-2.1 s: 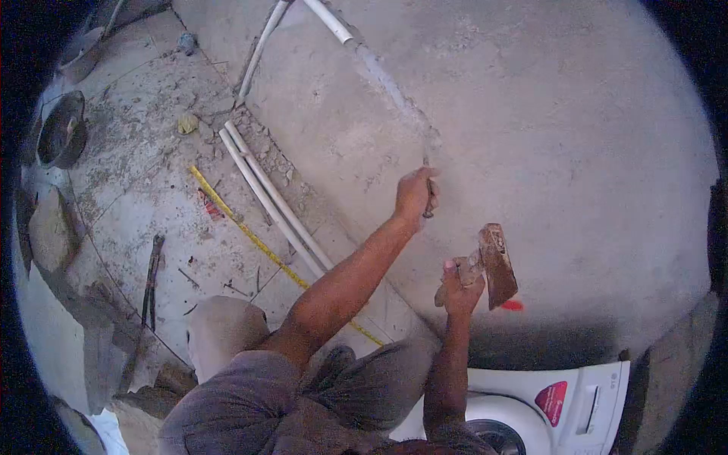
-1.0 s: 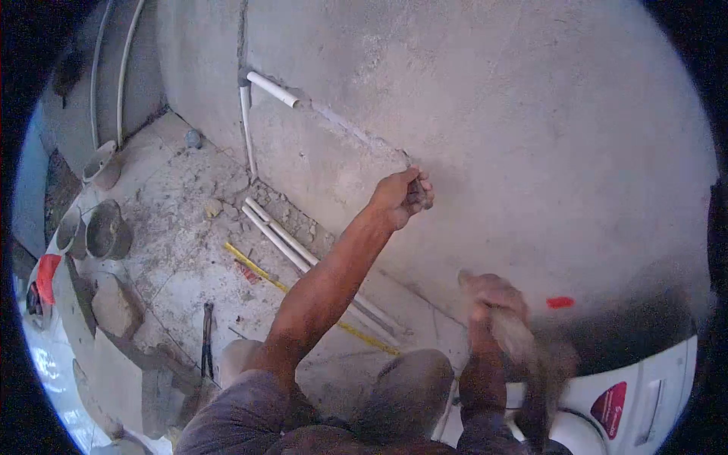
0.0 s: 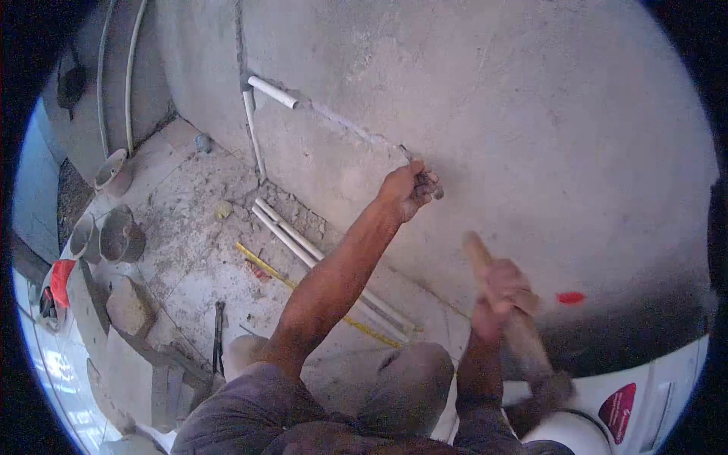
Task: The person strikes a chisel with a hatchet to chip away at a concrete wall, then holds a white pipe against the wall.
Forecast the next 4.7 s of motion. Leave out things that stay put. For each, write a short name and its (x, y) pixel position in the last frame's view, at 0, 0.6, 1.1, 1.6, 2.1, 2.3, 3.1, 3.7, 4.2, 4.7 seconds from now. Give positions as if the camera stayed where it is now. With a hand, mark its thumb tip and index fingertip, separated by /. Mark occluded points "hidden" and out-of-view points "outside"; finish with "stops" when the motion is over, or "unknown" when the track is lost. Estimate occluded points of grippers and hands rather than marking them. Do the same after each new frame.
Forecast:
metal chisel: (423, 176) (397, 215) (394, 192) (411, 184) (409, 185) (410, 185) (405, 186) (404, 192) (414, 206) (424, 209)
rusty hatchet with wooden handle: (528, 350) (490, 293) (478, 289) (438, 223) (456, 261) (470, 293) (477, 307) (455, 246) (458, 259) (490, 280)
left hand: (419, 161)/(426, 167) (399, 211)/(410, 210) (393, 179)/(404, 182) (414, 166)/(422, 173) (407, 168)/(415, 175) (406, 170)/(416, 175) (403, 170)/(412, 176) (404, 178)/(409, 181) (416, 199)/(428, 200) (427, 205)/(436, 203)
right hand: (462, 264)/(467, 248) (449, 292)/(457, 291) (438, 290)/(447, 287) (423, 247)/(429, 244) (426, 251)/(433, 241) (427, 258)/(433, 244) (426, 253)/(431, 244) (427, 261)/(437, 253) (427, 267)/(440, 259) (447, 270)/(453, 270)

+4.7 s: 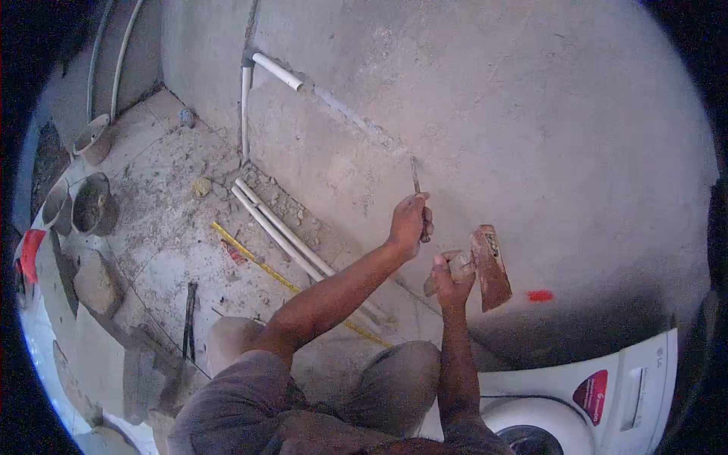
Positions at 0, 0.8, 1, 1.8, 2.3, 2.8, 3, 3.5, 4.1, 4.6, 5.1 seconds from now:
metal chisel: (419, 199) (412, 189) (406, 187) (413, 184) (417, 187) (413, 183) (415, 181) (411, 195) (422, 206) (403, 188) (396, 189)
rusty hatchet with wooden handle: (477, 267) (455, 271) (472, 277) (465, 260) (450, 238) (446, 235) (504, 357) (466, 252) (467, 258) (528, 347) (514, 337)
left hand: (423, 195)/(430, 195) (414, 176)/(424, 180) (406, 166)/(416, 173) (412, 170)/(412, 173) (415, 169)/(416, 176) (417, 170)/(422, 176) (412, 163)/(417, 169) (413, 188)/(416, 197) (420, 190)/(428, 195) (405, 173)/(406, 181) (399, 176)/(398, 181)
right hand: (437, 256)/(443, 257) (425, 282)/(439, 263) (448, 281)/(453, 266) (437, 265)/(443, 250) (432, 270)/(439, 258) (428, 268)/(436, 267) (441, 295)/(445, 291) (430, 261)/(435, 262) (433, 264)/(440, 263) (452, 268)/(464, 267) (422, 277)/(442, 257)

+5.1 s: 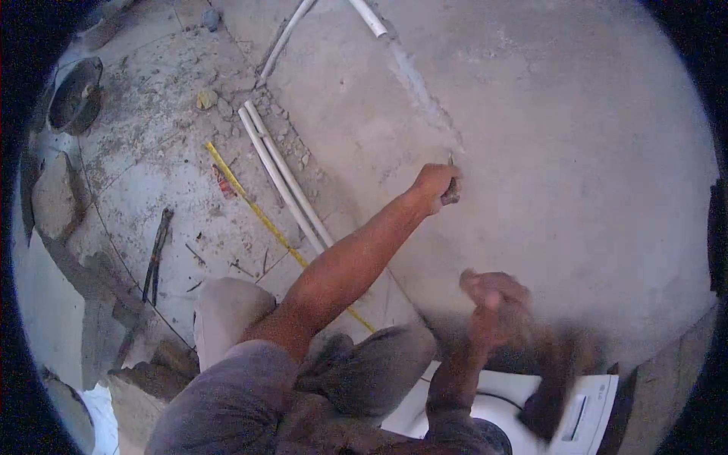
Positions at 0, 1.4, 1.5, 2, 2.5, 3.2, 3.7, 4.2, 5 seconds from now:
metal chisel: (452, 182) (467, 205) (475, 205) (478, 209) (480, 205) (482, 195) (483, 201) (484, 198) (485, 192)
rusty hatchet with wooden handle: (535, 347) (502, 275) (512, 282) (516, 288) (509, 282) (540, 363) (555, 369) (554, 363) (496, 257)
left hand: (459, 171)/(457, 176) (473, 190)/(473, 200) (481, 197)/(481, 205) (483, 196)/(488, 198) (484, 194)/(491, 197) (483, 177)/(495, 184) (484, 185)/(496, 191) (483, 184)/(493, 188) (485, 180)/(499, 187)
right hand: (471, 278)/(487, 264) (468, 254)/(474, 256) (475, 258)/(479, 259) (480, 264)/(484, 265) (473, 257)/(480, 259) (515, 283)/(515, 293) (532, 321)/(533, 314) (521, 316)/(519, 311) (470, 269)/(470, 268)

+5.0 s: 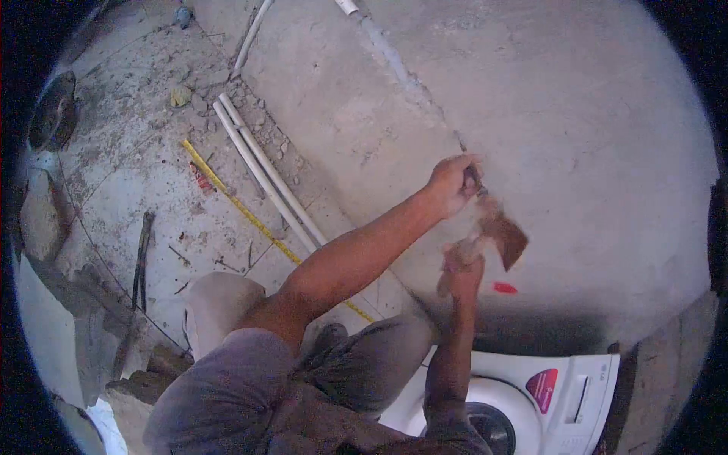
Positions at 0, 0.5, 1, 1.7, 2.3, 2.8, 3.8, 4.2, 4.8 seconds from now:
metal chisel: (471, 168) (475, 173) (477, 174) (482, 167) (485, 169) (485, 169) (474, 166) (476, 164) (460, 184)
rusty hatchet with wooden handle: (487, 237) (486, 237) (492, 235) (594, 356) (547, 336) (538, 319) (493, 228) (536, 307) (516, 269)
left hand: (470, 155)/(485, 162) (479, 160)/(484, 166) (478, 157)/(485, 160) (478, 154)/(488, 158) (481, 153)/(492, 158) (480, 152)/(490, 156) (472, 147)/(483, 152) (474, 149)/(485, 154) (468, 182)/(468, 191)
right hand: (459, 250)/(459, 249) (449, 248)/(449, 247) (449, 252)/(450, 250) (566, 313)/(575, 298) (501, 288)/(507, 278) (492, 266)/(497, 254) (453, 241)/(454, 240) (482, 253)/(485, 250) (466, 254)/(473, 253)

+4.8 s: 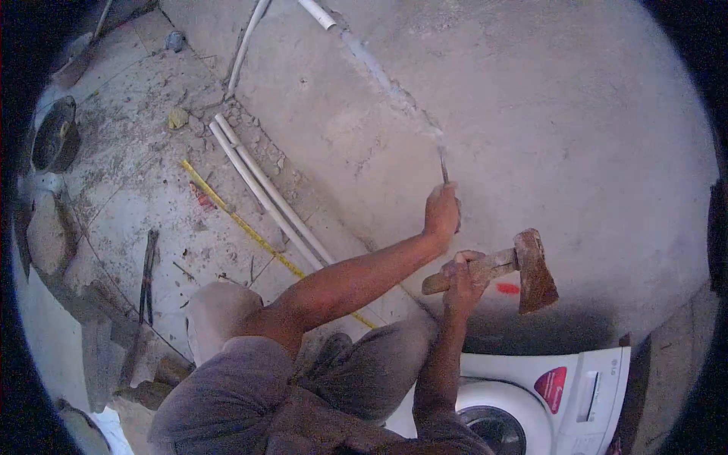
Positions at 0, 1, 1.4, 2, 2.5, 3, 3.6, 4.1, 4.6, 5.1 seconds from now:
metal chisel: (447, 185) (446, 169) (447, 168) (446, 171) (439, 174) (443, 189) (441, 176) stops
rusty hatchet with wooden handle: (511, 266) (534, 278) (461, 230) (483, 232) (456, 222) (501, 258) (560, 306) (542, 284) (535, 286) (551, 315)
left hand: (455, 182)/(456, 192) (445, 151)/(457, 160) (444, 147)/(455, 156) (443, 153)/(451, 158) (446, 158)/(450, 163) (444, 177)/(451, 178) (439, 155)/(448, 163) (439, 157)/(450, 166) (442, 160)/(450, 167) (438, 155)/(449, 161)
right hand: (458, 255)/(466, 253) (471, 259)/(476, 255) (436, 260)/(441, 258) (445, 251)/(449, 249) (426, 241)/(433, 242) (462, 268)/(454, 265) (497, 282)/(501, 267) (484, 272)/(486, 257) (471, 272)/(482, 258) (479, 285)/(483, 270)

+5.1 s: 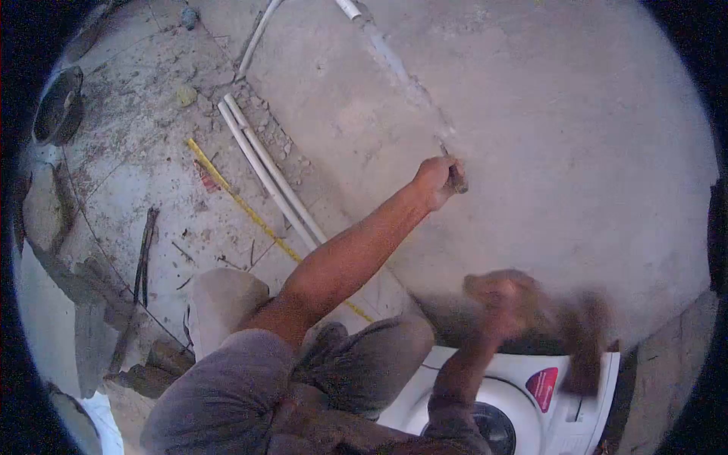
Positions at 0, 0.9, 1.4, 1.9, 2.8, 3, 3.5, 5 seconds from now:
metal chisel: (453, 171) (453, 171) (449, 169) (451, 168) (453, 166) (450, 166) (449, 167) (439, 188)
rusty hatchet with wooden handle: (552, 313) (506, 265) (540, 297) (552, 342) (551, 348) (458, 221) (480, 250) (300, 300)
right hand: (486, 279)/(489, 266) (461, 256)/(461, 254) (480, 268)/(491, 254) (483, 273)/(495, 266) (508, 284)/(512, 267) (440, 241)/(444, 238) (439, 260)/(445, 253) (325, 314)/(325, 308)

